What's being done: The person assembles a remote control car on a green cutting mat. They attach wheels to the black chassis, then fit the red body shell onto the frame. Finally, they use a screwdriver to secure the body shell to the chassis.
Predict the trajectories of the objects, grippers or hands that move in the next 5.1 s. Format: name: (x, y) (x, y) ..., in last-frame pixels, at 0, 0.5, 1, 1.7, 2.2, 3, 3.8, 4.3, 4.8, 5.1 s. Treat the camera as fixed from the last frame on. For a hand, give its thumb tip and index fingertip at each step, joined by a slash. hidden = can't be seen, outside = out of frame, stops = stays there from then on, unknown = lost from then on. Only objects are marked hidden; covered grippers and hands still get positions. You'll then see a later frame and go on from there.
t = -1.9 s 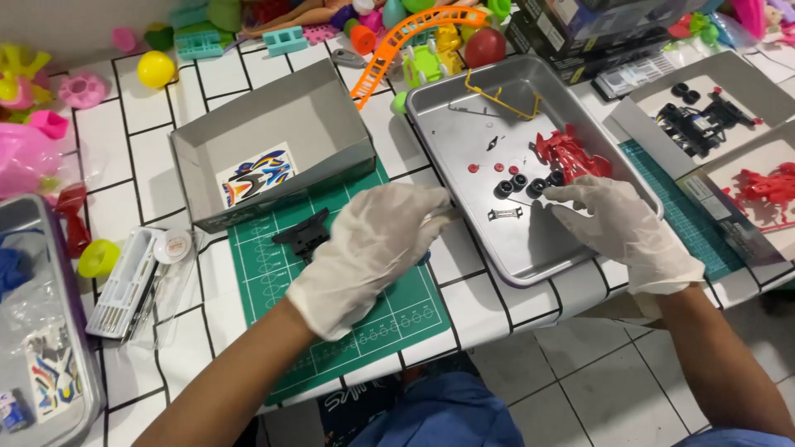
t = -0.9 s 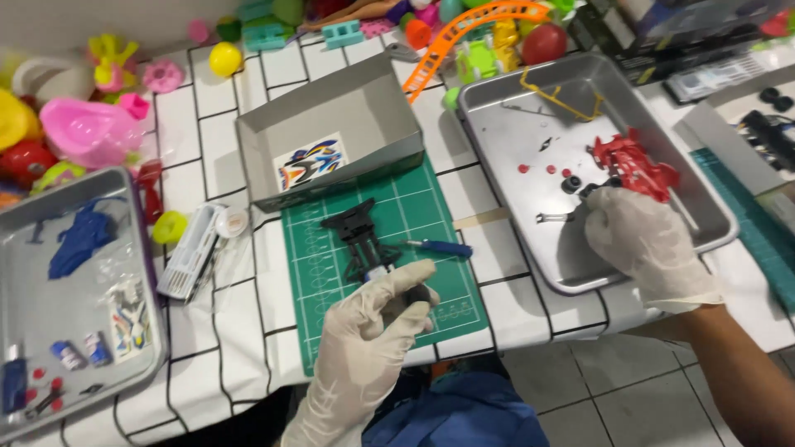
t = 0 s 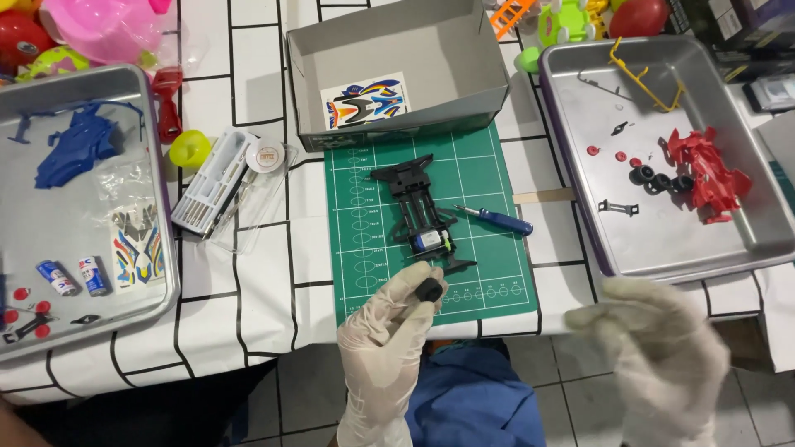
black wheel: (429, 291) (431, 318) (433, 315) (441, 312) (442, 313) (423, 323) (426, 330) (341, 285) (425, 263) (473, 251)
thin metal axle: (590, 238) (452, 335) (453, 338) (456, 331) (454, 328) (451, 331) (445, 330) (372, 244) (489, 247) (561, 248)
left hand: (432, 306)/(424, 269) (433, 330)/(426, 299) (439, 322)/(427, 298) (440, 323)/(433, 300) (449, 327)/(439, 303) (346, 337)/(404, 306) (380, 365)/(355, 303) (357, 294)/(346, 268) (465, 299)/(461, 275) (409, 180)/(388, 194)
right hand: (596, 329)/(607, 287) (476, 360)/(464, 342) (481, 364)/(470, 342) (480, 357)/(468, 338) (473, 347)/(461, 325) (476, 343)/(470, 339) (471, 339)/(446, 340) (470, 310)/(466, 272) (468, 280)/(458, 244) (548, 260)/(574, 242)

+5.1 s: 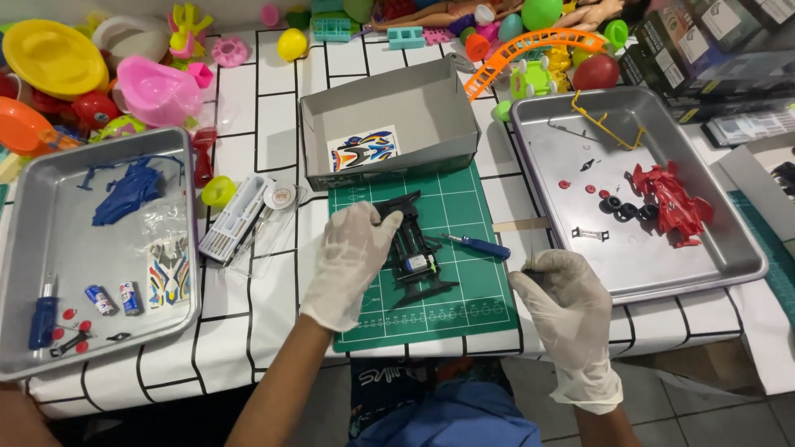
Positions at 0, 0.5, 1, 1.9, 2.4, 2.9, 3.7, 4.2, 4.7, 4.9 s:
black car chassis: (411, 248) (421, 243) (406, 240) (393, 235) (391, 240) (389, 244) (398, 259) (391, 236) (392, 237) (408, 262)
black wheel: (449, 273) (518, 255) (464, 243) (469, 213) (466, 213) (456, 216) (432, 217) stops
thin metal axle: (528, 271) (491, 256) (437, 240) (437, 209) (433, 210) (426, 214) (418, 218) (423, 219) hidden hidden
left hand: (396, 215)/(379, 228) (422, 203)/(404, 203) (427, 210)/(396, 201) (391, 218)/(400, 221) (393, 227)/(396, 224) (396, 226)/(403, 218) (375, 239)/(383, 221) (372, 226)/(397, 211) (386, 226)/(415, 222) (411, 261)/(425, 220)
right hand: (515, 280)/(536, 263) (496, 258)/(514, 231) (447, 245)/(450, 225) (447, 218)/(473, 198) (447, 218)/(469, 198) (436, 220)/(456, 202) (420, 227)/(429, 208) (424, 230)/(433, 220) (433, 231)/(437, 223) (437, 227)/(441, 229)

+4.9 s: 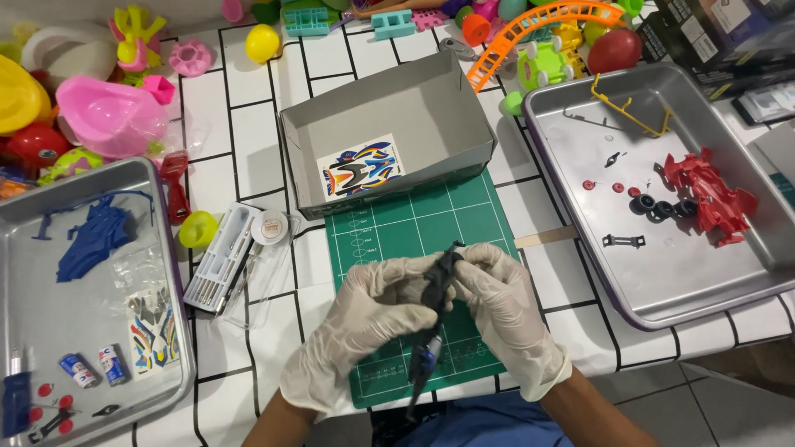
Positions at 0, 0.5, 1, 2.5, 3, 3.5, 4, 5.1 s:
black car chassis: (432, 317) (452, 324) (448, 327) (424, 306) (427, 305) (426, 309) (417, 298) (444, 315)
black wheel: (453, 254) (455, 259) (458, 265) (451, 258) (452, 259) hidden hidden (404, 284)
black wheel: (660, 210) (660, 210) (660, 210) (660, 210) (660, 210) (660, 210) (660, 210) (564, 306)
left hand: (436, 318)/(445, 259) (460, 324)/(447, 278) (454, 322)/(449, 273) (400, 259)/(403, 264) (402, 258)/(407, 263) (392, 268)/(409, 256) (409, 270)/(413, 250) (425, 323)/(375, 276)
right hand: (459, 266)/(463, 265) (458, 271)/(461, 269) (461, 274)/(468, 269) (431, 287)/(453, 263) (436, 284)/(454, 263) (451, 265)/(449, 266) (440, 264)/(452, 259) (567, 329)/(555, 287)

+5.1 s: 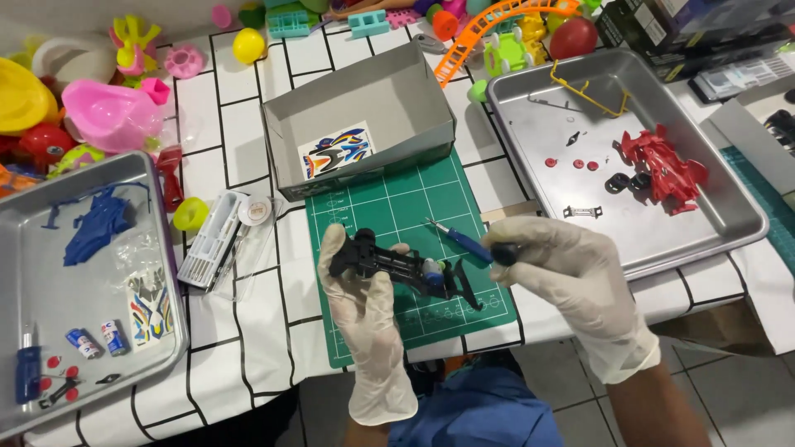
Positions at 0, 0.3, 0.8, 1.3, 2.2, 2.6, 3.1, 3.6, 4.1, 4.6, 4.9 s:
black car chassis: (400, 266) (384, 264) (376, 272) (401, 288) (419, 303) (416, 308) (423, 312) (422, 318) (422, 305) (400, 266) (395, 263)
black wheel: (364, 238) (342, 248) (334, 267) (359, 284) hidden hidden hidden hidden hidden (385, 228) (382, 230)
black wheel: (506, 253) (469, 276) (450, 308) (433, 338) (445, 354) (437, 355) (441, 359) (437, 357) (426, 342) (400, 295) (395, 291)
left hand: (383, 272)/(338, 233) (384, 280)/(342, 269) (392, 288)/(362, 295) (388, 317)/(355, 280) (422, 335)/(387, 278) (429, 328)/(416, 266) (429, 316)/(419, 270) (400, 287)/(435, 272) (398, 305)/(411, 244) (403, 305)/(372, 244) (379, 269)/(388, 247)
right hand: (506, 271)/(495, 235) (471, 294)/(457, 266) (421, 318)/(410, 323) (439, 335)/(438, 320) (443, 336)/(442, 280) (440, 356)/(409, 268) (440, 365)/(408, 285) (434, 361)/(412, 296) (417, 348)/(391, 255) (398, 303)/(379, 205) (395, 288)/(364, 221)

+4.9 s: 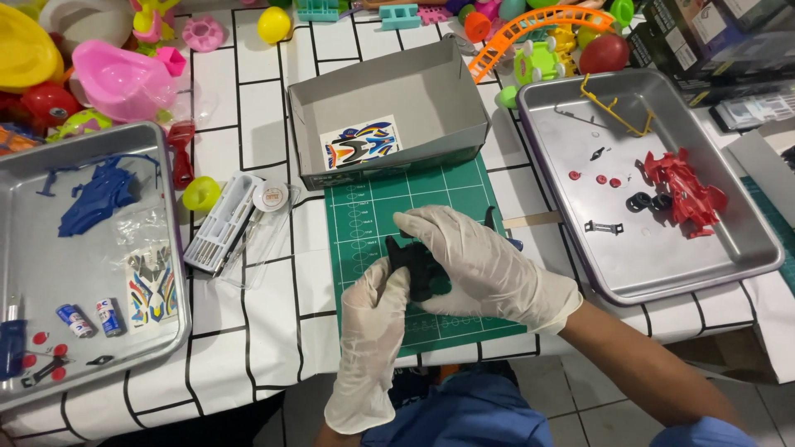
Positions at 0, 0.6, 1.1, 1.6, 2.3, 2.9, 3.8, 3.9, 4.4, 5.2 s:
black car chassis: (422, 263) (415, 266) (413, 265) (442, 278) (417, 270) (433, 250) (404, 264) (404, 257) stops
black wheel: (416, 228) (408, 231) (401, 233) (405, 262) hidden hidden hidden hidden hidden hidden
black wheel: (421, 292) (415, 292) (412, 303) (409, 312) (385, 308) hidden hidden hidden hidden hidden
black wheel: (662, 202) (662, 202) (662, 202) (662, 202) (662, 202) (662, 202) (545, 263) (505, 256) (449, 219) (436, 209)
left hand: (406, 268)/(414, 246) (396, 270)/(411, 252) (394, 265)/(402, 246) (402, 270)/(362, 269) (418, 320)/(387, 258) (462, 283)/(420, 205) (403, 231)/(390, 223) (396, 222)/(382, 215) (386, 244)/(372, 230) (370, 243)/(373, 249)
right hand: (419, 289)/(399, 218) (411, 293)/(395, 226) (413, 323)/(405, 200) (657, 194)/(653, 169) (690, 158)/(673, 144) (715, 223)/(704, 203) (551, 272)/(548, 253) (510, 257)/(503, 251) (452, 226)/(452, 218) (442, 220)/(440, 203)

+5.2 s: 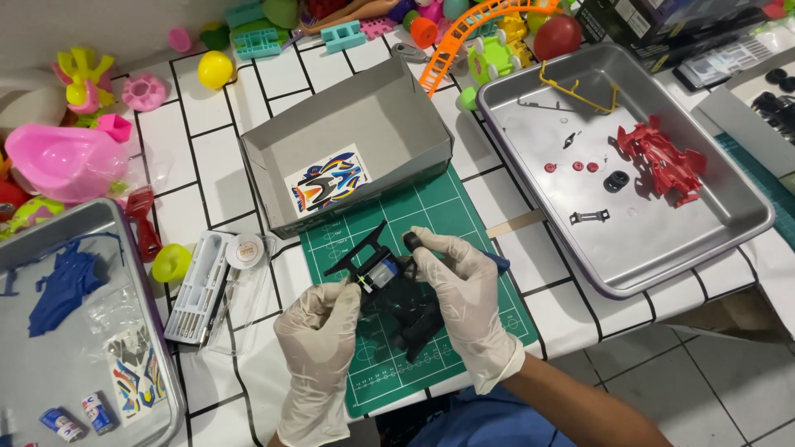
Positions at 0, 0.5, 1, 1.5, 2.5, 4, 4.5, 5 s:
black car chassis: (395, 296) (395, 298) (396, 298) (402, 299) (414, 296) stops
left hand: (352, 288)/(356, 293) (354, 296)/(353, 319) (355, 301)/(359, 296) (362, 301)/(362, 305) (372, 302)/(371, 315) (381, 310)/(376, 310) (376, 300)/(374, 321) (374, 305)/(371, 308)
right hand: (420, 254)/(415, 235) (416, 256)/(412, 238) (410, 259)/(404, 242) stops

